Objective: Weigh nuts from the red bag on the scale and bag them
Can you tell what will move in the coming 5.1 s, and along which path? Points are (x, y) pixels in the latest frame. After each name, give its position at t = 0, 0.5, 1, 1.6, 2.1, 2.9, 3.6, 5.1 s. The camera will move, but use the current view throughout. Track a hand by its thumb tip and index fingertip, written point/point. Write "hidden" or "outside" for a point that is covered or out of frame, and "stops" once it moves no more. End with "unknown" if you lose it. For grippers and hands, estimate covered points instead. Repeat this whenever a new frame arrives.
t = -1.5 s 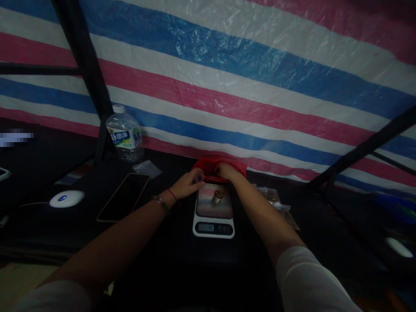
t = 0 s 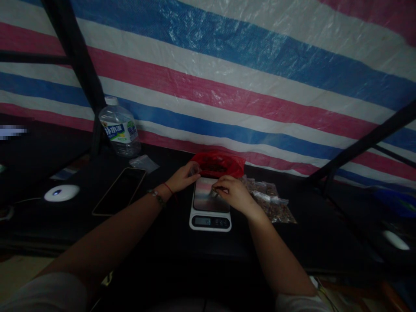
right hand: (219, 189)/(212, 190) (222, 187)/(215, 188) (223, 169)/(218, 166) (221, 166)/(215, 166) unknown

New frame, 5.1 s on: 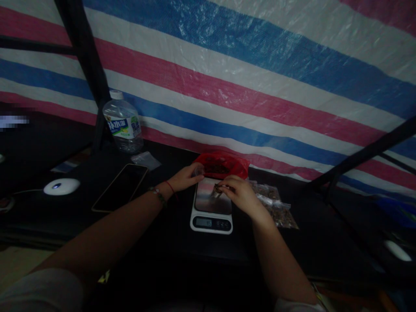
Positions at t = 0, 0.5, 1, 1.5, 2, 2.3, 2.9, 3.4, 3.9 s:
small clear cup: (216, 191) (216, 191) (216, 191) (218, 190) (225, 186) (229, 182) (234, 180) (231, 182) (218, 189)
right hand: (221, 187)/(218, 187) (240, 179)/(231, 171) (235, 182)/(226, 177) (225, 194)/(219, 181) (220, 193)/(221, 183) (225, 188)/(227, 179) (229, 186)/(232, 178) (226, 187)/(230, 179) (213, 198)/(215, 185)

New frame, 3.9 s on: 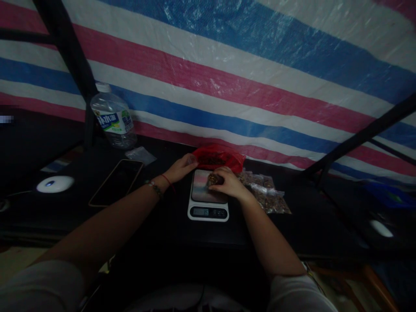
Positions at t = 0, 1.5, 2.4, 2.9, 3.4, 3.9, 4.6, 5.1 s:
small clear cup: (214, 180) (213, 180) (214, 180) (214, 180) (214, 180) (217, 176) (204, 165) (200, 160)
left hand: (198, 164)/(197, 161) (198, 165)/(197, 159) (197, 165)/(197, 160) (198, 164)/(197, 161) (197, 164)/(197, 161) (200, 172)/(200, 164) (204, 175)/(201, 164) (202, 169)/(200, 158)
right hand: (209, 189)/(211, 176) (214, 187)/(213, 171) (211, 188)/(211, 176) (212, 188)/(211, 175) (212, 187)/(212, 176) (213, 181)/(213, 171) (203, 169)/(200, 162) (202, 164)/(196, 151)

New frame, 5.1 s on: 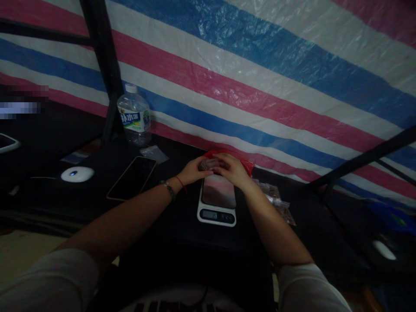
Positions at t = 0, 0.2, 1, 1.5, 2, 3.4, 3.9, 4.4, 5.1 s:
small clear cup: (213, 164) (215, 164) (220, 189) stops
left hand: (214, 173)/(211, 162) (213, 172)/(211, 162) (203, 157)/(205, 156) (204, 159)/(205, 157) (204, 158)/(205, 157) (203, 161)/(203, 156) (210, 160)/(211, 151) (213, 165)/(215, 157) (209, 170)/(212, 161)
right hand: (215, 168)/(210, 156) (217, 169)/(212, 156) (236, 190)/(234, 180) (233, 232)/(228, 220) (233, 228)/(229, 218) (240, 178)/(233, 174) (242, 156)/(240, 156) (239, 159)/(237, 155) (222, 167)/(217, 165)

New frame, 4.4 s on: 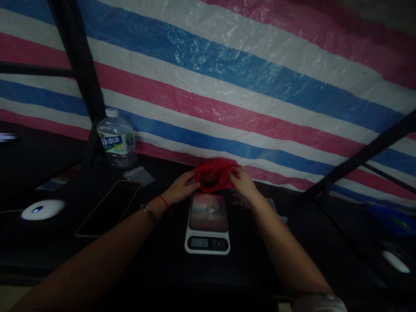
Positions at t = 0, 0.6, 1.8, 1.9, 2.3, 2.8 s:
left hand: (201, 184)/(204, 174) (198, 189)/(201, 179) (213, 187)/(209, 187) (211, 184)/(208, 186) (210, 183)/(206, 181) (207, 182)/(202, 179)
right hand: (229, 174)/(227, 170) (213, 184)/(208, 181) unknown

